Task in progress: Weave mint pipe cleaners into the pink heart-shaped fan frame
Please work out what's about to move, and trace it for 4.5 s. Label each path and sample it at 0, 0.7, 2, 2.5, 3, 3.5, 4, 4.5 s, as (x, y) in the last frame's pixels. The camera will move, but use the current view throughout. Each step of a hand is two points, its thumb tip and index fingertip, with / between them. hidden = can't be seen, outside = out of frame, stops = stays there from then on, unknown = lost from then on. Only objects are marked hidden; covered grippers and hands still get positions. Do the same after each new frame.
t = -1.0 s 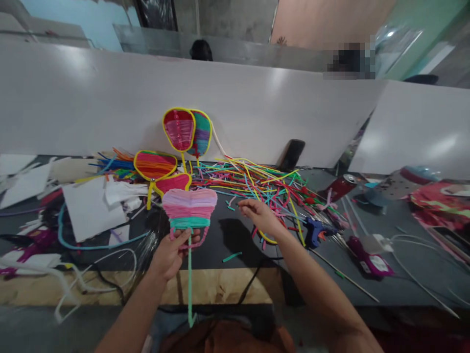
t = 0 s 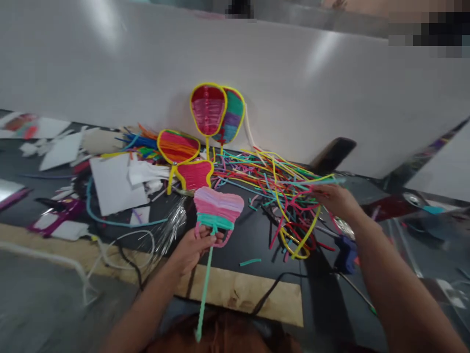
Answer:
pink and mint heart-shaped fan: (217, 213) (233, 227) stops
mint pipe cleaner: (317, 183) (296, 245) (258, 249) (252, 245) (241, 239) (238, 246) (234, 242) (241, 240)
left hand: (219, 238)/(219, 230) (223, 255)/(217, 250) (218, 244)/(221, 243) (217, 242)/(220, 241) (210, 237)/(214, 237) (210, 231)/(211, 229) (205, 224)/(203, 225) (213, 231)/(216, 229)
right hand: (312, 193)/(309, 192) (283, 240)/(279, 242) (261, 246)/(256, 248) (253, 246)/(251, 246) (241, 244)/(239, 241) (249, 251)/(247, 241) (260, 242)/(259, 240) (246, 248)/(241, 238)

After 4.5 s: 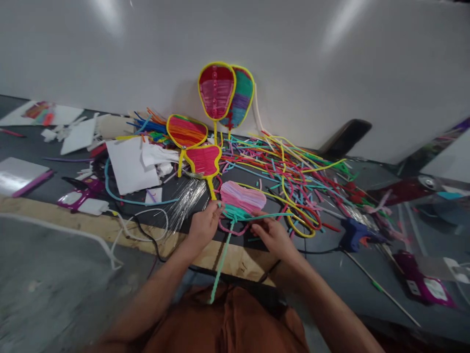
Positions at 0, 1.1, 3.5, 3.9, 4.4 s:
pink and mint heart-shaped fan: (240, 205) (244, 200) (256, 188) (261, 176) (264, 176)
mint pipe cleaner: (248, 218) (245, 210) (249, 197) (253, 194) (256, 193)
left hand: (222, 208)/(224, 208) (231, 212)/(236, 213) (235, 188)/(230, 188) (243, 185)/(233, 189) (243, 184)/(237, 187)
right hand: (253, 224)/(248, 216) (253, 213)/(250, 218) (267, 205)/(265, 206) (275, 200)/(276, 205) (276, 197)/(271, 198)

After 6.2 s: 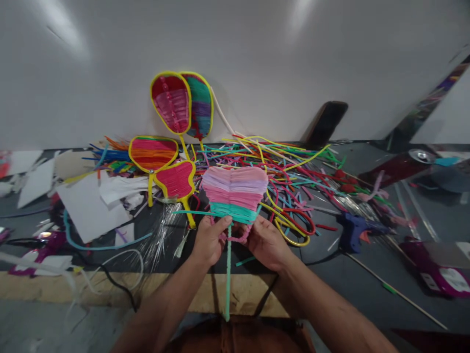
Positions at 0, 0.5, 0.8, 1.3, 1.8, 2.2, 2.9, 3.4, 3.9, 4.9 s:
pink and mint heart-shaped fan: (234, 198) (244, 200) (249, 201) (253, 201) (250, 203) (254, 201) (244, 204) (242, 202) (243, 204) (240, 206)
mint pipe cleaner: (228, 218) (234, 218) (237, 220) (241, 219) (243, 223) (246, 222) (242, 223) (238, 219) (238, 221) (238, 225)
left hand: (234, 217)/(232, 213) (230, 216)/(233, 212) (234, 217)/(237, 216) (226, 213)/(222, 215) (228, 215)/(225, 210) (230, 216)/(229, 215) (229, 215)/(227, 220) (231, 216)/(222, 210) (235, 219)/(230, 210) (238, 225)/(229, 212)
right hand: (256, 222)/(250, 224) (246, 222)/(250, 217) (245, 223)/(250, 219) (247, 221)/(252, 221) (246, 224)/(247, 216) (247, 222)/(248, 214) (248, 222)/(252, 218) (248, 223)/(246, 222) (244, 227)/(245, 225) (244, 226)/(246, 227)

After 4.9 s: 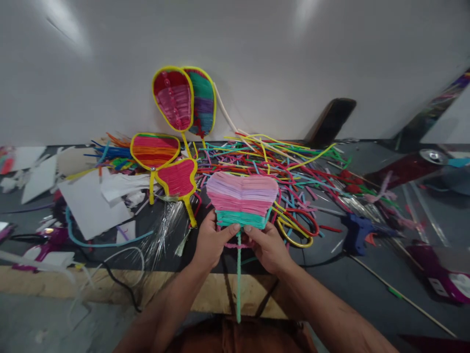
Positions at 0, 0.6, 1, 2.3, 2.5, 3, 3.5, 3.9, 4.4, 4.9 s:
pink and mint heart-shaped fan: (242, 205) (238, 205) (234, 201) (258, 197) (253, 198) (234, 191) (237, 200) (239, 202) (240, 202) (236, 198)
mint pipe cleaner: (240, 225) (238, 221) (234, 220) (258, 224) (249, 220) (229, 212) (233, 220) (235, 222) (236, 221) (231, 218)
left hand: (240, 225)/(231, 211) (235, 218)/(228, 207) (235, 220)/(224, 205) (242, 229)/(223, 200) (257, 257)/(249, 221) (237, 222)/(232, 208) (234, 217)/(231, 215) (236, 219)/(232, 216) (240, 225)/(237, 215) (234, 219)/(228, 214)
right hand: (246, 226)/(248, 226) (252, 219)/(249, 222) (257, 215)/(252, 218) (262, 227)/(263, 221) (250, 237)/(245, 229) (264, 213)/(264, 206) (247, 225)/(248, 223) (246, 225)/(245, 221) (247, 224)/(246, 217) (247, 223)/(247, 221)

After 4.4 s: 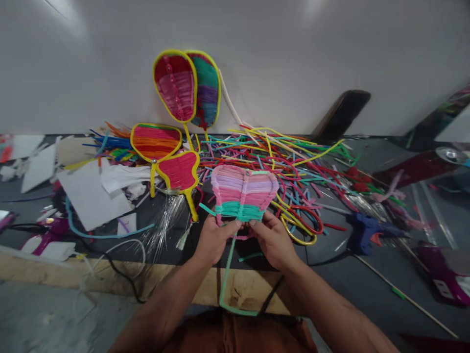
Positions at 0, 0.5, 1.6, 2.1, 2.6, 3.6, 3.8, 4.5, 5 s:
left hand: (243, 221)/(240, 210) (237, 215)/(230, 209) (241, 218)/(234, 208) (239, 217)/(233, 212) (244, 220)/(238, 212) (241, 222)/(235, 210) (240, 219)/(235, 208) (242, 221)/(238, 209) (237, 216)/(231, 211)
right hand: (250, 220)/(249, 213) (250, 219)/(250, 217) (255, 215)/(254, 223) (259, 212)/(252, 218) (261, 210)/(251, 205) (250, 219)/(250, 218) (250, 220)/(249, 221) (250, 221)/(248, 223) (254, 219)/(255, 224)

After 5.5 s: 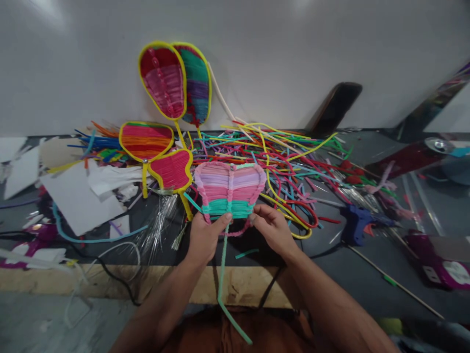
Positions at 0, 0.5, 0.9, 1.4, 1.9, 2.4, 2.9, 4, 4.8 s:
pink and mint heart-shaped fan: (230, 194) (235, 197) (237, 196) (240, 198) (240, 195) (240, 196) (241, 199) (252, 193) (251, 195)
mint pipe cleaner: (227, 214) (232, 216) (234, 217) (236, 219) (236, 215) (236, 216) (238, 218) (245, 212) (244, 214)
left hand: (232, 214)/(226, 210) (235, 216)/(230, 209) (237, 218)/(232, 213) (238, 219)/(234, 211) (237, 222)/(231, 207) (235, 218)/(229, 209) (238, 221)/(231, 209) (227, 211)/(226, 204) (223, 210)/(219, 208)
right hand: (249, 215)/(251, 220) (249, 213)/(248, 215) (251, 211)/(249, 215) (257, 207)/(252, 212) (244, 219)/(245, 220) (244, 220)/(244, 221) (242, 221)/(245, 224) (249, 215)/(252, 219) (247, 215)/(250, 221)

